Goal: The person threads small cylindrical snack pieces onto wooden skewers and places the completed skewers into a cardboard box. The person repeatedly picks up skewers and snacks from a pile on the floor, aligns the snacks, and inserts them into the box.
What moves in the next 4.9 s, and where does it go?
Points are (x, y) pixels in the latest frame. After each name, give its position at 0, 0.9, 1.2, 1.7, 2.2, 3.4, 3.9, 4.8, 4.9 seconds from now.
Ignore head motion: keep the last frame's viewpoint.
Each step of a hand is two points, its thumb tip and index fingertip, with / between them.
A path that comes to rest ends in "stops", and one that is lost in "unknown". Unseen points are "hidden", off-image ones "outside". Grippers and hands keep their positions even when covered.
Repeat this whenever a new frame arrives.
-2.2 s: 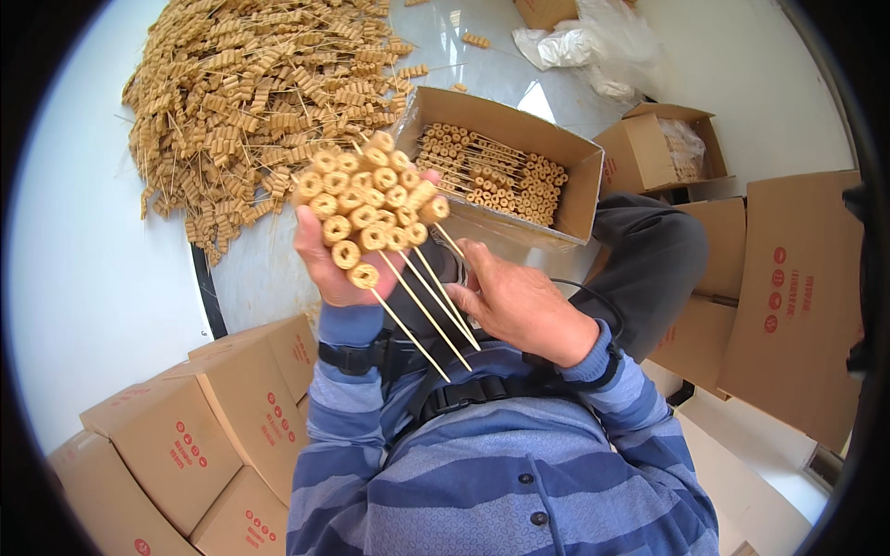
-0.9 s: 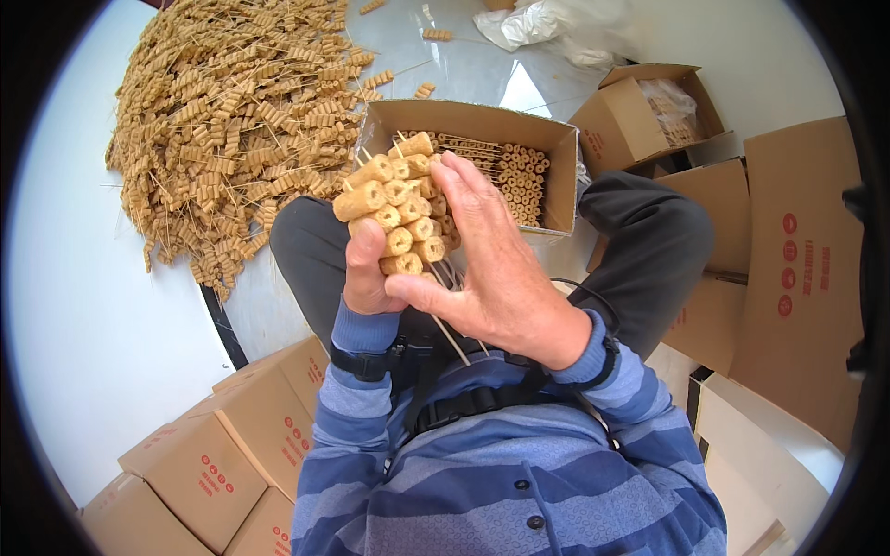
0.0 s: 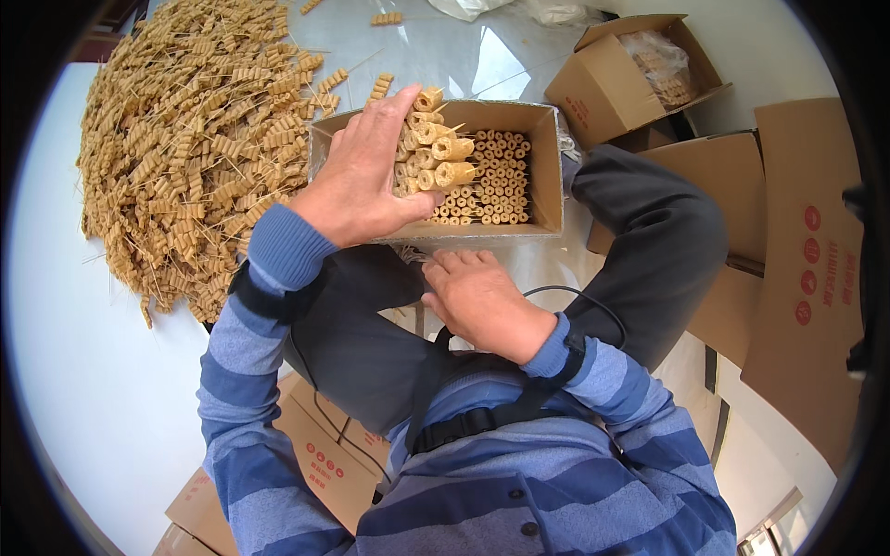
bundle of snack skewers: (421, 150) (426, 151) (438, 159) (444, 160) (441, 162) (445, 157) (447, 155) (438, 159) (438, 161)
left hand: (424, 187)/(403, 76) (421, 180)/(422, 100) (437, 189)/(448, 116) (442, 183)/(464, 122) (438, 184)/(460, 127) (434, 152)/(441, 137) (440, 139)/(435, 137) (420, 182)/(402, 182) (426, 187)/(404, 187)
right hand: (433, 294)/(432, 254) (463, 195)/(457, 185) (463, 203)/(457, 196) (467, 208)/(466, 202) (463, 208)/(464, 198) (467, 209)/(463, 199) (476, 153)/(466, 137) (463, 177)/(478, 174) (460, 180)/(477, 177)

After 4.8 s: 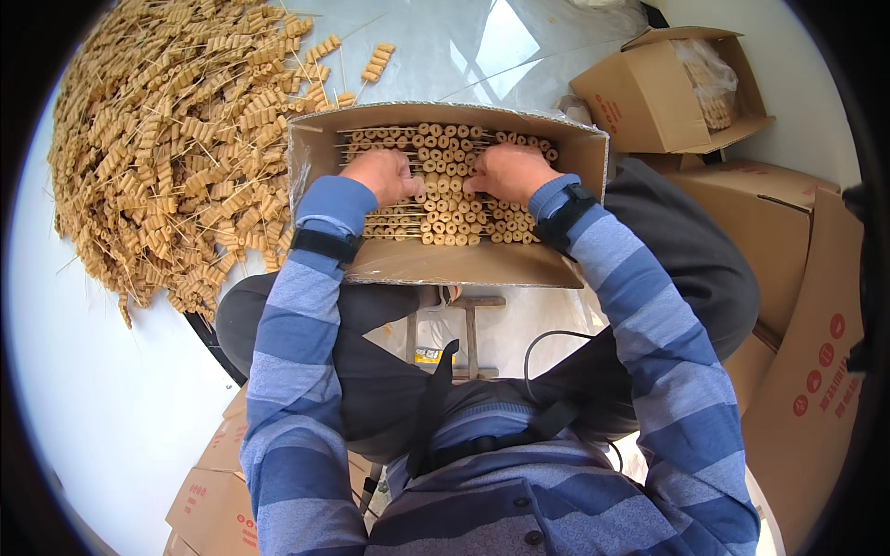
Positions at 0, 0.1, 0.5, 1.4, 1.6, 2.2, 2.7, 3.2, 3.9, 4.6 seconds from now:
bunch of snack skewers: hidden hidden hidden hidden hidden hidden hidden hidden (258, 267) (265, 247)
left hand: (422, 183)/(400, 181) (428, 188)/(402, 186) (420, 174)/(399, 173) (259, 305)/(265, 304) (235, 303)/(243, 302) (235, 248)/(245, 258) (308, 279)/(320, 280) (294, 290)/(285, 279) (272, 271)/(258, 270) (293, 255)/(292, 264)
right hand: (473, 181)/(490, 177) (470, 184)/(488, 180) (483, 168)/(497, 166) (408, 191)/(433, 203) (375, 211)/(400, 218) (387, 221)/(407, 225) (378, 228)/(397, 230) (407, 234)/(424, 233) (401, 237)/(418, 234) (429, 245)/(446, 241)

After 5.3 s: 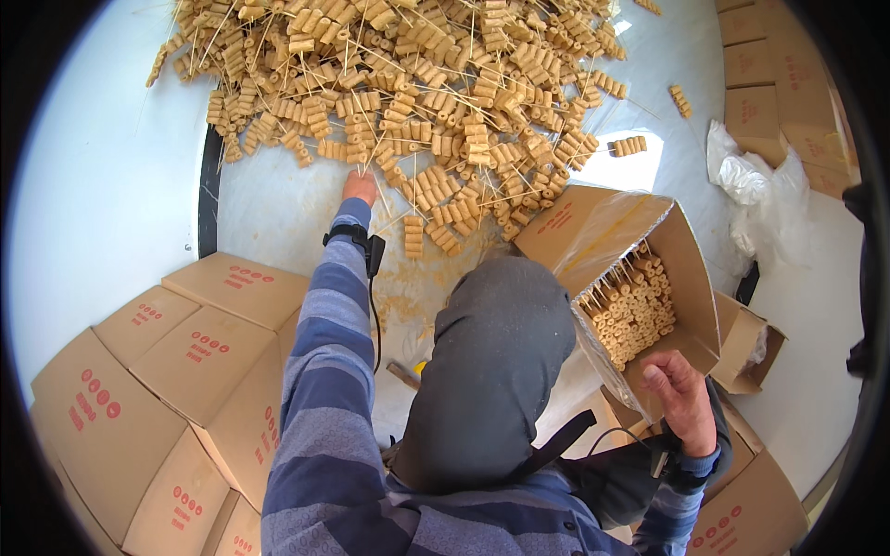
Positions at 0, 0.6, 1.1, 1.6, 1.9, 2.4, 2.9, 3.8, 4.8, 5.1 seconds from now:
bunch of snack skewers: (360, 139) (365, 133) (328, 122) (263, 80) (293, 105) (617, 350) (667, 411) (677, 484) (650, 478) (643, 480)
left hand: (366, 169)/(368, 175) (380, 151)/(388, 159) (351, 145)/(359, 163) (293, 107)/(304, 125) (368, 243)/(395, 285) (589, 420)/(585, 425) (600, 472)/(603, 461) outside/(692, 493) (619, 508)/(660, 452) (611, 527)/(659, 468)
right hand: (648, 371)/(647, 370) (642, 368)/(642, 368) (641, 388)/(640, 384) (647, 429)/(643, 423) (626, 456)/(604, 414) (696, 412)/(683, 364) (609, 484)/(566, 459) (626, 488)/(595, 477) (609, 504)/(579, 493) (620, 492)/(592, 475)

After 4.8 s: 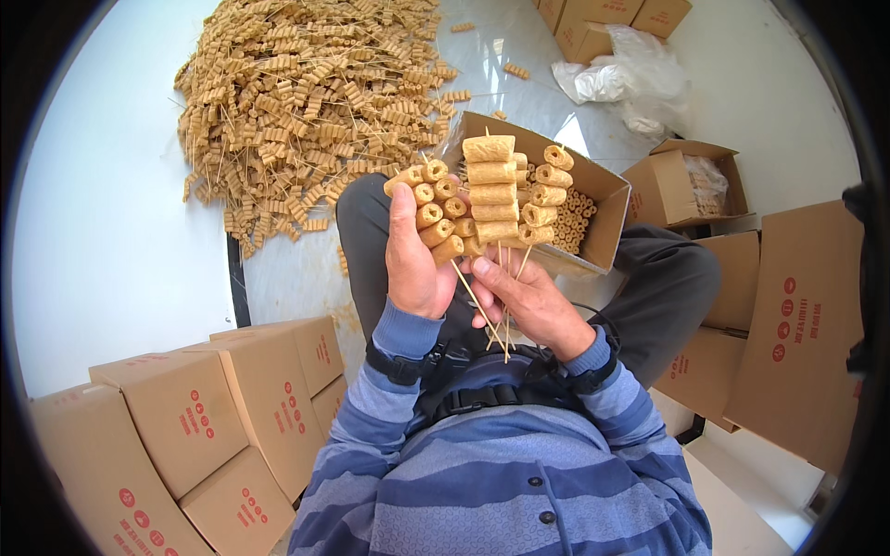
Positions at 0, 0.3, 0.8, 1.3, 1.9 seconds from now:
bunch of snack skewers: (470, 204) (466, 208) (454, 203) (452, 213) (433, 219)
left hand: (393, 190)/(436, 173) (374, 186)/(424, 171) (373, 185)/(419, 161) (390, 193)/(446, 171) (376, 196)/(441, 177)
right hand: (480, 259)/(461, 274) (491, 251)/(476, 265) (501, 242)/(483, 266) (487, 256)/(474, 284) (519, 242)/(529, 245)

